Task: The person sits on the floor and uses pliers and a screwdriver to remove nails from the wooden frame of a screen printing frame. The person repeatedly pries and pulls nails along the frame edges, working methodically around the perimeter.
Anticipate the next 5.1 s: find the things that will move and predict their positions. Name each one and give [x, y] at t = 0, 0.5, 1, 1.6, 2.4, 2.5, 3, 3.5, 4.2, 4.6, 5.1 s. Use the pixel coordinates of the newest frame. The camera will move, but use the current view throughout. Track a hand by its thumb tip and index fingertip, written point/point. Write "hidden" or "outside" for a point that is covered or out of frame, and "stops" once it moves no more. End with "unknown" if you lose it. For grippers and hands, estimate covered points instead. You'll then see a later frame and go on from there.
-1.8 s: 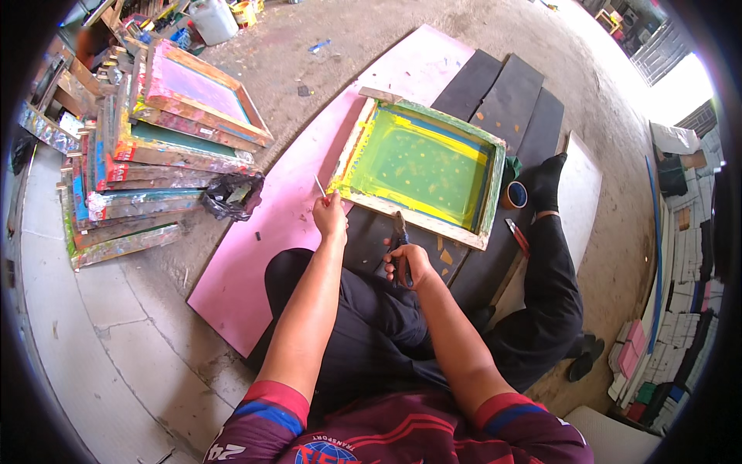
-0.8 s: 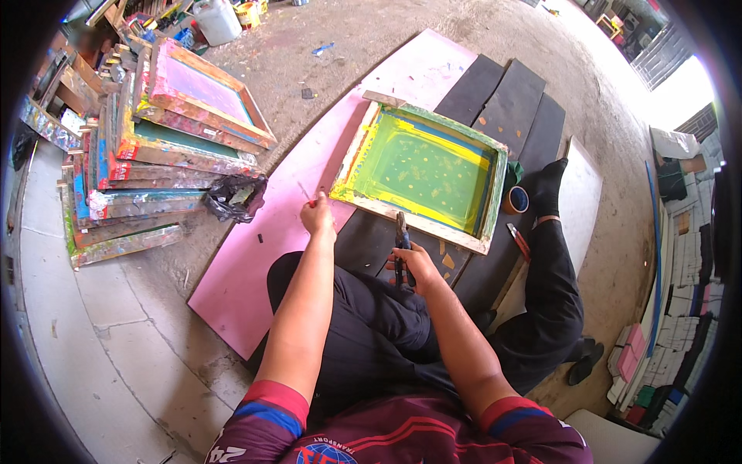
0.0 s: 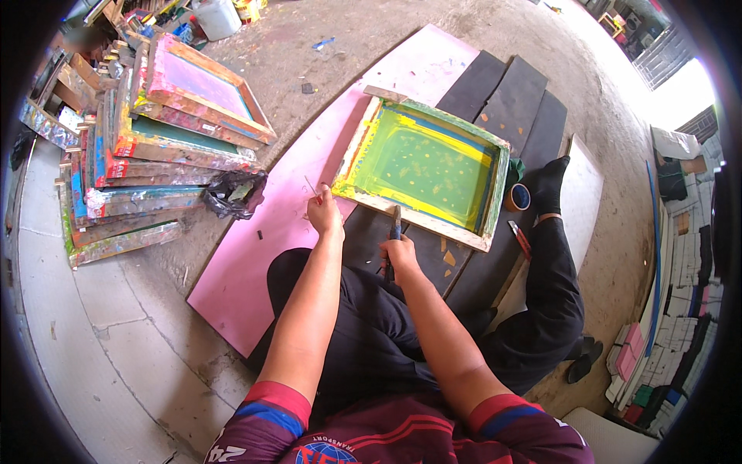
black-handled pliers: [395, 233] [387, 238] [394, 237] [386, 234] [382, 237] [380, 237] [395, 232] [403, 231] [394, 230] [380, 237] [388, 233]
red-handled screwdriver: [317, 195] [360, 197] [316, 196] [306, 196] [358, 196] [360, 196] [322, 193] [309, 197] [330, 196] [349, 203] [322, 197]
left hand: [325, 184]/[329, 199] [372, 202]/[372, 206] [327, 188]/[330, 198] [315, 188]/[318, 195] [371, 200]/[369, 208] [368, 199]/[367, 209] [332, 187]/[335, 196] [317, 190]/[321, 200] [345, 196]/[345, 205] [363, 205]/[361, 212] [337, 195]/[334, 201]
right hand: [382, 242]/[385, 238] [381, 254]/[374, 240] [385, 246]/[386, 242] [373, 241]/[375, 240] [375, 252]/[370, 236] [375, 251]/[370, 238] [388, 244]/[388, 237] [400, 241]/[397, 245] [398, 251]/[400, 238] [384, 260]/[382, 249] [385, 247]/[383, 239]

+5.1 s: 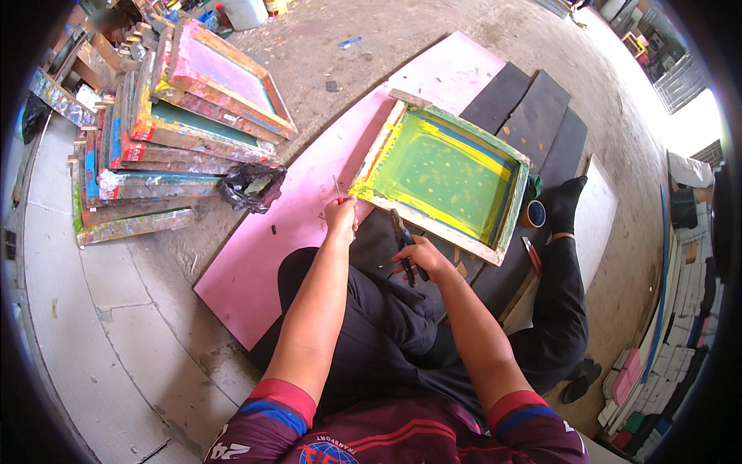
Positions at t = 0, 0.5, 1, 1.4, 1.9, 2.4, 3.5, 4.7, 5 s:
red-handled screwdriver: [340, 197] [326, 199] [335, 197] [364, 202] [315, 203] [320, 196] [319, 200] [359, 203] [361, 202]
left hand: [355, 196]/[352, 201] [339, 193]/[340, 203] [352, 195]/[351, 202] [379, 207]/[376, 210] [327, 192]/[330, 199] [332, 185]/[332, 195] [334, 192]/[335, 201] [373, 205]/[373, 213] [376, 206]/[374, 212]
right hand: [399, 253]/[398, 244] [416, 247]/[419, 240] [420, 251]/[423, 238] [406, 255]/[408, 243] [407, 243]/[405, 236] [400, 244]/[403, 252] [396, 240]/[398, 241] [404, 248]/[411, 239] [410, 246]/[414, 229]

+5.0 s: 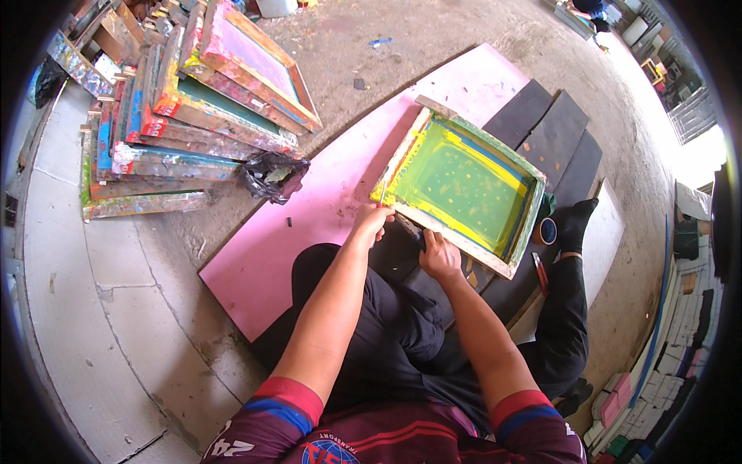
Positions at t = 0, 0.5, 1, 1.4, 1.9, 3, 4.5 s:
red-handled screwdriver: [379, 203] [358, 200] [338, 198] [335, 200] [350, 200] [378, 206] [381, 204]
left hand: [393, 208]/[391, 214] [374, 197]/[372, 205] [353, 190]/[353, 199] [350, 191]/[349, 200] [369, 196]/[365, 202] [391, 204]/[389, 211] [392, 200]/[393, 209]
right hand: [423, 251]/[428, 235] [407, 253]/[405, 251] [403, 242]/[403, 242] [417, 240]/[421, 238] [414, 242]/[419, 236] [417, 243]/[422, 232] [408, 247]/[412, 243]

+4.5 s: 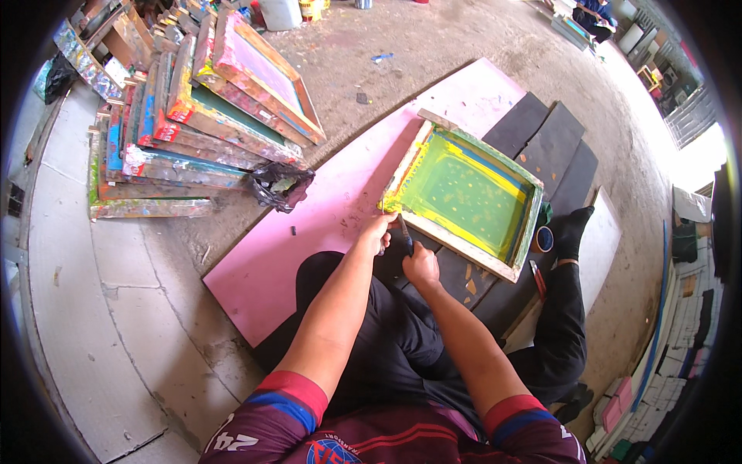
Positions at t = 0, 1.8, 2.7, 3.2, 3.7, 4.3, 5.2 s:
black-handled pliers: [408, 238] [422, 248] [425, 247] [419, 244] [420, 244] [416, 242] [403, 249]
red-handled screwdriver: [384, 215] [339, 215] [356, 207] [371, 211] [377, 208] [378, 208] [371, 211]
left hand: [395, 211]/[395, 219] [355, 203]/[357, 217] [363, 195]/[370, 211] [382, 203]/[384, 217] [388, 213]/[378, 215] [386, 214]/[381, 217] [387, 214]/[385, 219]
right hand: [410, 256]/[414, 252] [422, 258]/[418, 257] [421, 253]/[426, 263] [418, 258]/[425, 260] [410, 251]/[415, 258] [415, 255]/[423, 258] [404, 271]/[409, 258]

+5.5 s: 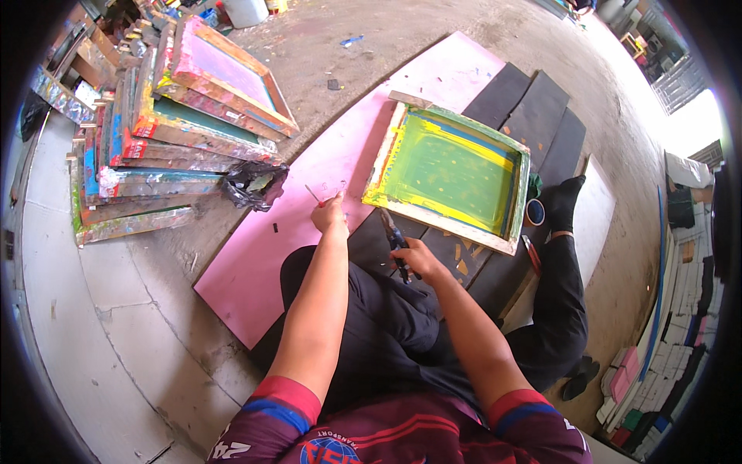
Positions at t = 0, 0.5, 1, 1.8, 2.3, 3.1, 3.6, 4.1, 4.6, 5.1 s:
black-handled pliers: [395, 239] [401, 226] [400, 226] [394, 230] [401, 224] [394, 226] [392, 225] [390, 225] [394, 225] [386, 223]
red-handled screwdriver: [320, 203] [349, 195] [354, 195] [337, 199] [346, 198] [350, 199] [356, 202] [327, 204] [353, 196] [351, 198]
left hand: [342, 191]/[340, 200] [360, 193]/[362, 204] [360, 198]/[360, 206] [353, 199]/[354, 204] [353, 190]/[356, 201] [365, 196]/[365, 208] [369, 203]/[369, 210] [338, 197]/[341, 207] [361, 194]/[361, 207] [361, 196]/[361, 207]
right hand: [392, 251]/[393, 250] [402, 231]/[399, 235] [395, 230]/[411, 245] [390, 236]/[393, 240] [398, 222]/[399, 232] [394, 236]/[410, 234] [398, 238]/[409, 230] [389, 227]/[388, 236] [388, 232]/[398, 242] [399, 236]/[403, 233]

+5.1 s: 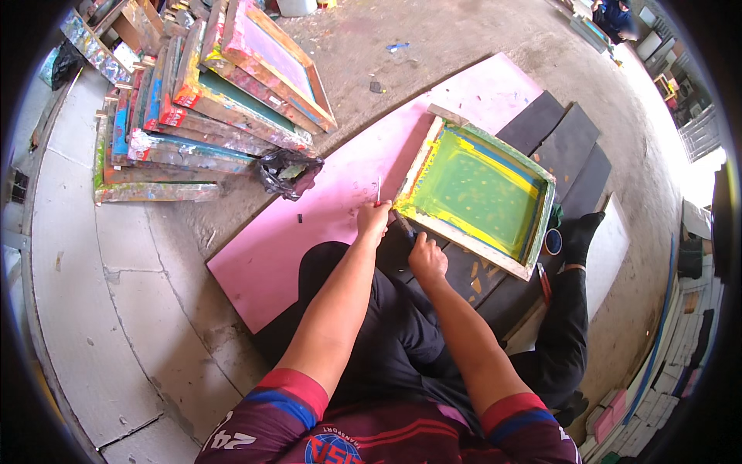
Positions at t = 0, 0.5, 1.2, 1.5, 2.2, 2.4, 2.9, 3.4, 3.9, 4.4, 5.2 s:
black-handled pliers: [408, 231] [415, 232] [405, 235] [408, 234] [400, 232] [405, 230] [412, 230] [407, 232] [400, 228] [409, 231] [383, 229]
red-handled screwdriver: [378, 202] [381, 205] [352, 200] [350, 201] [364, 202] [382, 198] [397, 202] [391, 203] [384, 200] [370, 197] [352, 185]
left hand: [389, 201]/[387, 211] [396, 207]/[389, 214] [364, 198]/[363, 204] [362, 198]/[361, 204] [381, 199]/[380, 204] [393, 200]/[391, 204] [405, 203]/[398, 212] [402, 204]/[395, 214] [396, 196]/[392, 211] [384, 198]/[382, 206] [368, 188]/[367, 195]
right hand: [419, 246]/[423, 243] [426, 245]/[430, 237] [407, 235]/[394, 242] [406, 234]/[394, 242] [399, 251]/[408, 247] [400, 247]/[409, 246] [408, 249]/[413, 249] [403, 248]/[411, 246] [407, 247]/[412, 243] [404, 247]/[410, 246] [386, 242]/[382, 239]

